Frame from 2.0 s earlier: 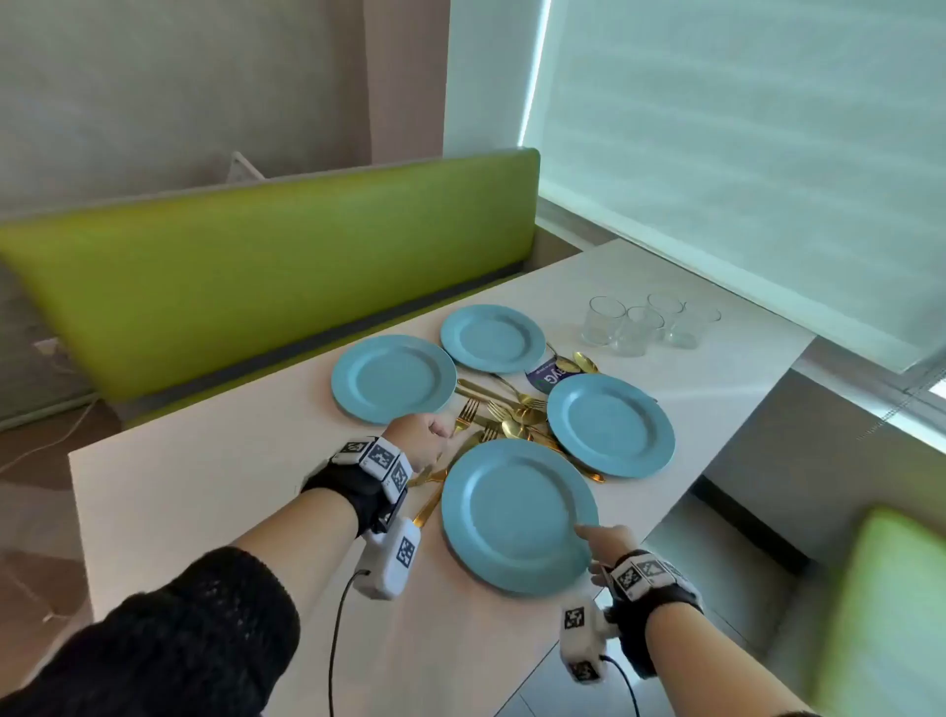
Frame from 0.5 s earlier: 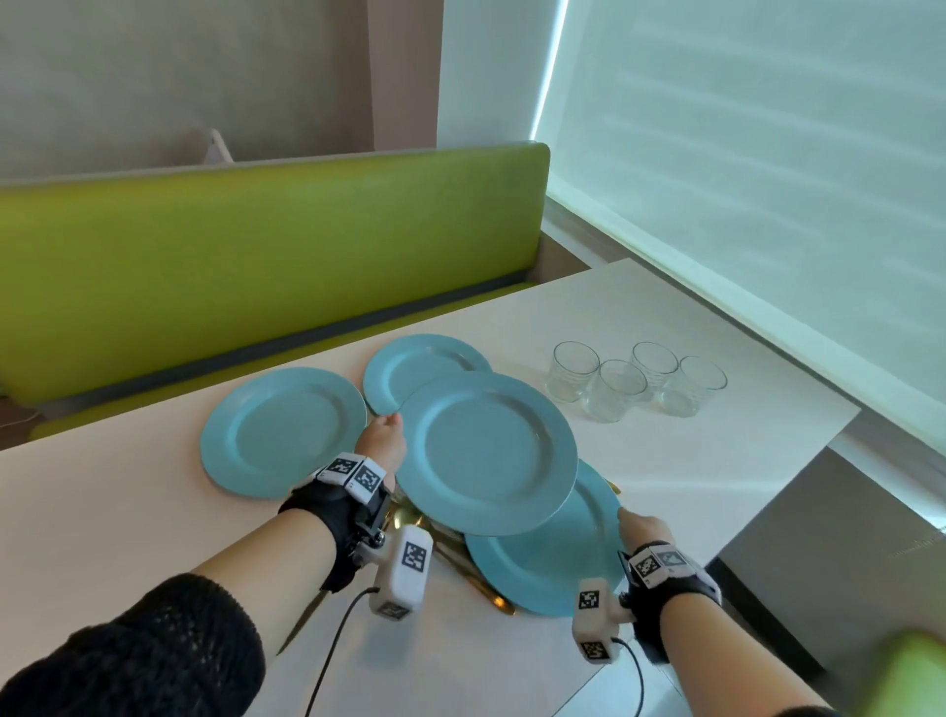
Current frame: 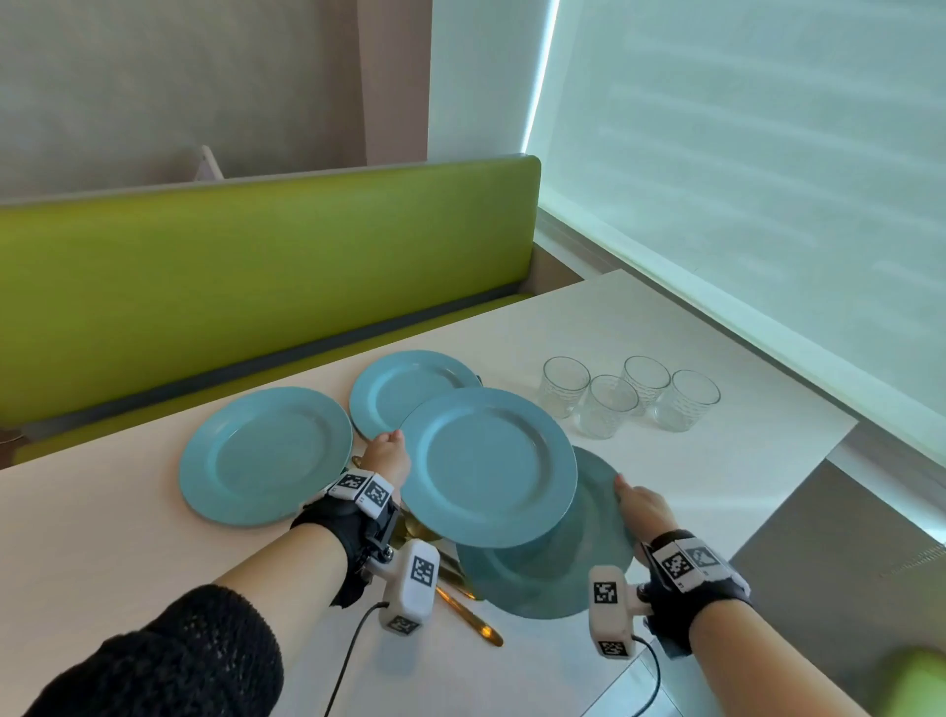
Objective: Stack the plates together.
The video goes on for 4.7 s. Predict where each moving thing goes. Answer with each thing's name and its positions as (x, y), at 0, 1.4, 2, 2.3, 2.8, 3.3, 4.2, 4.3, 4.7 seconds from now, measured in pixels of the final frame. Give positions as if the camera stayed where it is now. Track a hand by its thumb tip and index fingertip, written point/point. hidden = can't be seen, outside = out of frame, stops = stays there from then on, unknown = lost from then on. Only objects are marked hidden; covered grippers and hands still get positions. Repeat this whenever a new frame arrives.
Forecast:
blue plate: (488, 466) (416, 464) (340, 453) (321, 437) (335, 420) (316, 397) (291, 420) (278, 433) (234, 487)
blue plate: (266, 454) (272, 451) (235, 437) (262, 429) hidden hidden hidden hidden hidden
blue plate: (412, 393) (412, 393) (412, 393) (412, 393) (412, 393) (432, 400) (445, 325) (445, 299) (311, 416)
left hand: (394, 429)/(397, 441) (219, 484)/(204, 496) (134, 441)/(160, 453) (158, 433)/(181, 434) (218, 400)/(258, 417) (208, 393)/(231, 405) (168, 419)/(202, 431) (148, 425)/(187, 438) (86, 468)/(134, 478)
right hand: (610, 474)/(606, 511) (490, 424)/(479, 437) (426, 407)/(414, 427) (415, 389)/(402, 408) (417, 377)/(409, 384) (463, 412)/(484, 410) (472, 321)/(477, 329) (473, 309)/(477, 316) (364, 414)/(360, 419)

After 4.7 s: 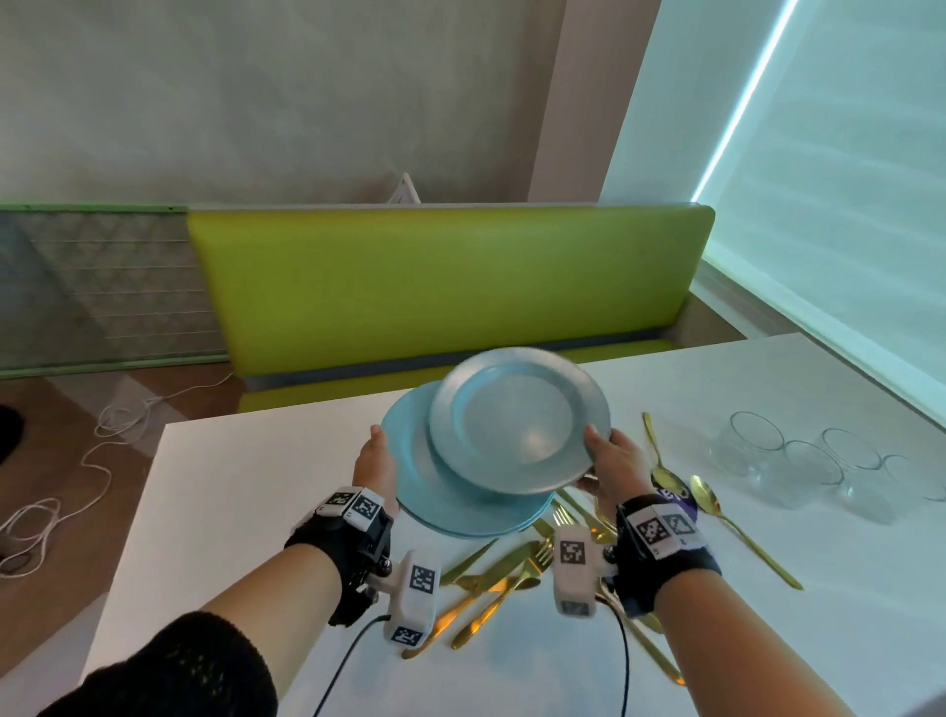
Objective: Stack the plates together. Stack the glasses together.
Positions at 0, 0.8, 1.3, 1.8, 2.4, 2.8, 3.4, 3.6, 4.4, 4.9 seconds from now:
blue plate: (519, 420) (368, 494) (315, 519) (279, 491) (266, 483) (267, 474) stops
clear drinking glass: (746, 442) (746, 442) (746, 442) (746, 442) (746, 442) (746, 442) (746, 442) (746, 442) (717, 431) (702, 442)
left hand: (373, 422)/(387, 439) (271, 479)/(287, 493) (213, 510)/(219, 527) (185, 500)/(184, 512) (186, 490)/(171, 496) (256, 444)/(241, 432) (535, 414)/(534, 402) (582, 415)/(578, 405) (645, 410)/(626, 412) (749, 460)/(698, 436)
right hand: (586, 428)/(578, 431) (430, 488)/(443, 479) (377, 509)/(386, 495) (327, 490)/(330, 493) (308, 483)/(339, 472) (389, 475)/(416, 466) (719, 487)/(744, 488) (732, 474)/(770, 471) (699, 437)/(739, 432) (704, 462)/(706, 433)

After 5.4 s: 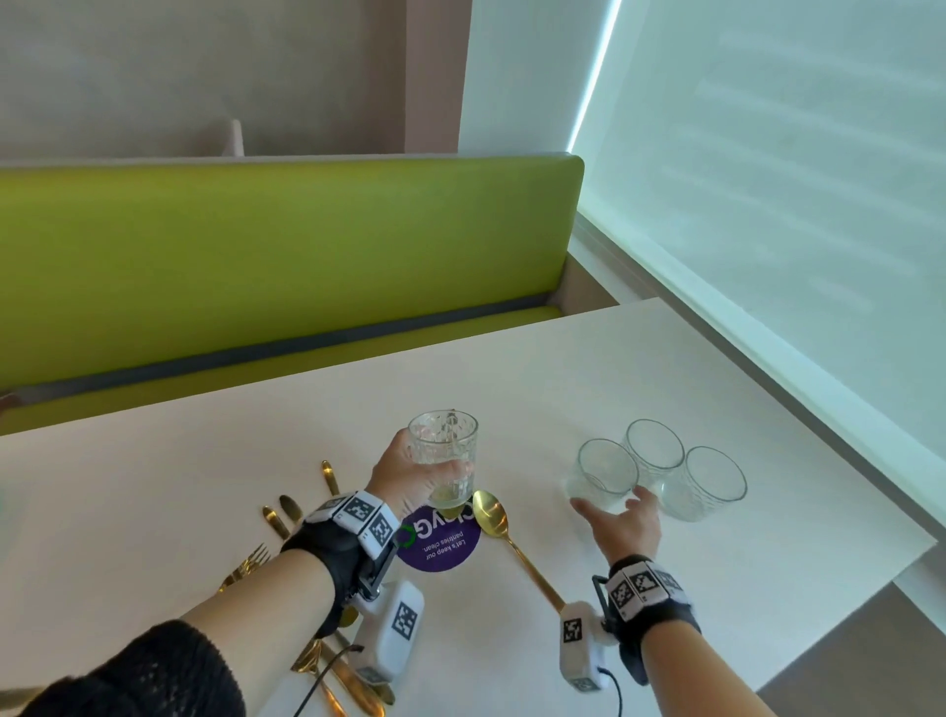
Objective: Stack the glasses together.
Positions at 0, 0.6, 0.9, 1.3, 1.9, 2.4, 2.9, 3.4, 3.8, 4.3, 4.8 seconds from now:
clear drinking glass: (443, 457) (385, 470) (252, 532) outside outside outside outside outside stops
clear drinking glass: (603, 475) (570, 466) (414, 504) outside outside outside outside outside stops
left hand: (479, 467)/(441, 434) (415, 485)/(385, 444) (260, 573)/(255, 497) outside outside outside outside outside outside (420, 448)/(419, 428) (456, 430)/(446, 415)
right hand: (574, 500)/(630, 491) (536, 484)/(589, 464) (371, 535)/(435, 492) outside/(36, 659) outside outside outside outside (249, 629)/(301, 588) (611, 515)/(656, 513) (602, 465)/(671, 469)

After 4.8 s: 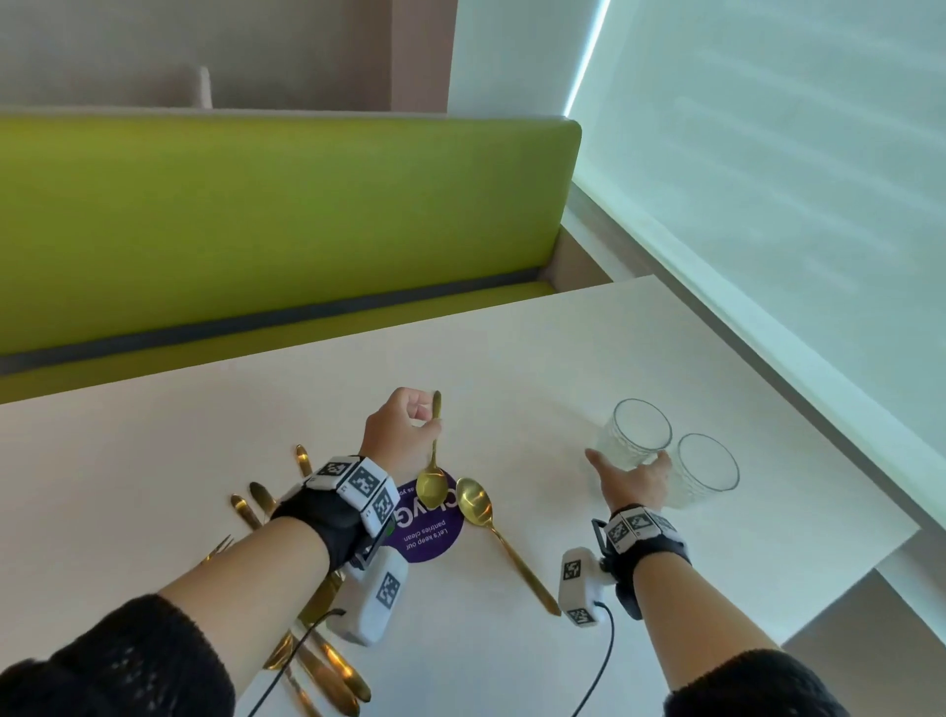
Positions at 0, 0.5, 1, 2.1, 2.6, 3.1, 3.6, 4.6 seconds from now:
clear drinking glass: (634, 435) (610, 426) (544, 447) (460, 454) (99, 651) outside outside outside
clear drinking glass: (699, 470) (699, 470) (699, 470) (664, 486) (324, 658) outside outside outside
left hand: (438, 416)/(429, 398) (484, 426)/(455, 399) (572, 483)/(532, 426) (488, 487)/(452, 424) outside/(113, 597) outside outside outside
right hand: (592, 450)/(662, 455) (577, 435)/(629, 441) (520, 488)/(558, 448) (626, 492)/(681, 488) (269, 708)/(360, 623) outside outside outside

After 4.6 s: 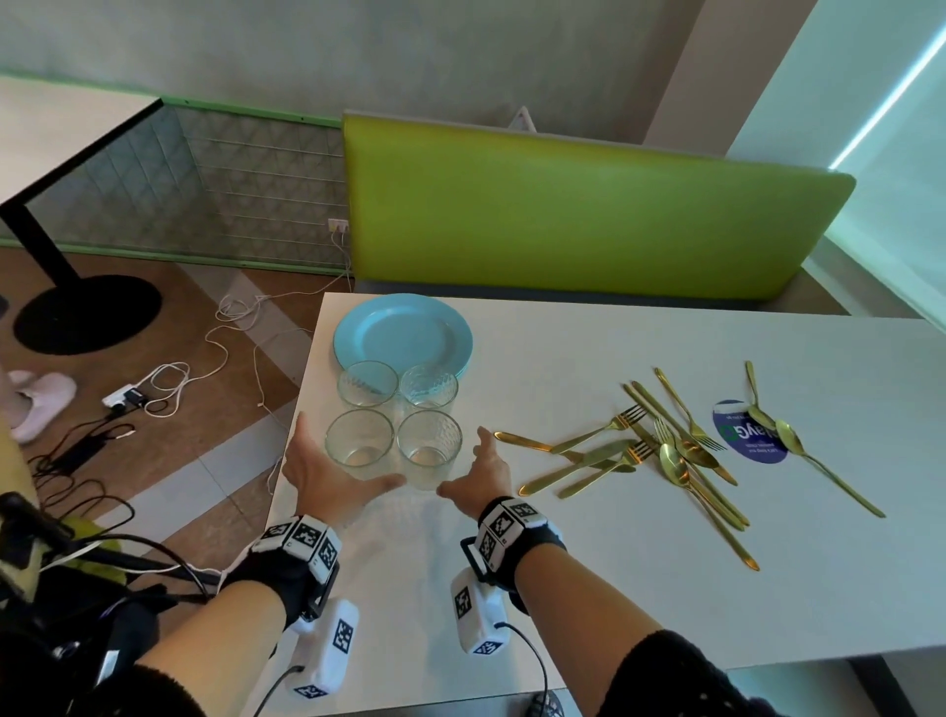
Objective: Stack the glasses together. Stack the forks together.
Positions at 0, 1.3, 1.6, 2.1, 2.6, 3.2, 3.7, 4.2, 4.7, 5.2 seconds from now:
gold fork: (599, 430) (599, 430) (606, 431) (586, 399) (598, 402) (627, 414) (605, 404) (599, 400) (619, 399) (608, 392)
gold fork: (610, 467) (610, 467) (610, 467) (612, 471) (634, 453) (637, 413) (615, 399) (610, 395) (629, 392) (620, 385)
gold fork: (681, 458) (681, 458) (681, 458) (681, 458) (681, 458) (681, 458) (681, 458) (700, 451) (653, 397) (627, 386)
left hand: (403, 479)/(302, 414) (608, 425)/(589, 437) (594, 431)/(589, 440) (582, 401)/(581, 405) (599, 403)/(605, 410) (641, 412)/(648, 424) (613, 399)/(621, 412) (613, 393)/(616, 404) (636, 395)/(642, 403) (626, 387)/(636, 395)
right hand: (438, 487)/(482, 428) (636, 478)/(643, 483) (613, 471)/(624, 484) (600, 471)/(614, 479) (624, 461)/(621, 472) (619, 433)/(626, 438) (723, 479)/(720, 478) (721, 473)/(711, 473) (648, 417)/(652, 422) (626, 409)/(635, 414)

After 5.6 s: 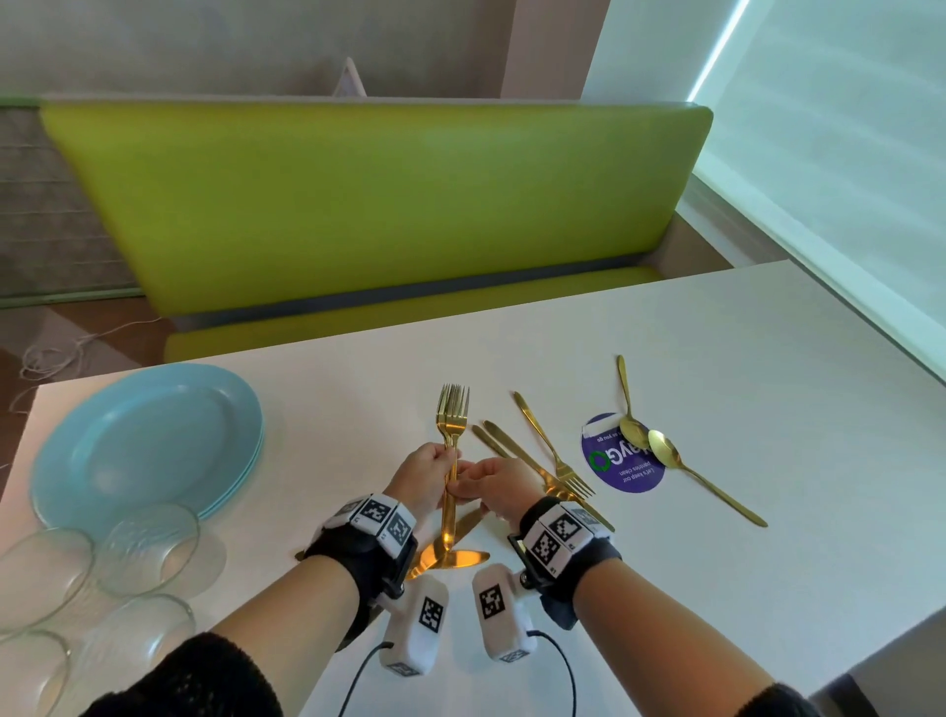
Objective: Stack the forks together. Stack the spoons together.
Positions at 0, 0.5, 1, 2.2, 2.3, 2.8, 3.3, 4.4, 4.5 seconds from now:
gold fork: (448, 445) (413, 440) (399, 433) (411, 627) (423, 589) (430, 520) (459, 499) (419, 465) (414, 464)
gold fork: (449, 446) (415, 441) (400, 434) (412, 631) (424, 593) (431, 522) (460, 501) (421, 467) (416, 466)
gold fork: (454, 446) (416, 441) (402, 434) (409, 638) (422, 598) (432, 525) (462, 503) (422, 467) (417, 466)
gold fork: (551, 448) (540, 429) (528, 422) (440, 590) (430, 590) (434, 523) (464, 502) (424, 467) (419, 465)
gold spoon: hidden hidden hidden hidden hidden (559, 568) (537, 533) (427, 466) (423, 463)
left hand: (454, 448)/(466, 458) (411, 440)/(429, 442) (394, 442)/(413, 440) (431, 629)/(446, 632) (427, 605)/(441, 609) (440, 521)/(448, 530) (472, 496)/(479, 503) (429, 461)/(437, 469) (425, 458)/(433, 466)
right hand: (449, 483)/(465, 487) (546, 443)/(556, 449) (526, 409)/(521, 412) (425, 669)/(432, 641) (463, 603)/(468, 577) (571, 580)/(573, 569) (539, 535)/(545, 543) (531, 458)/(534, 460) (522, 473)/(530, 472)

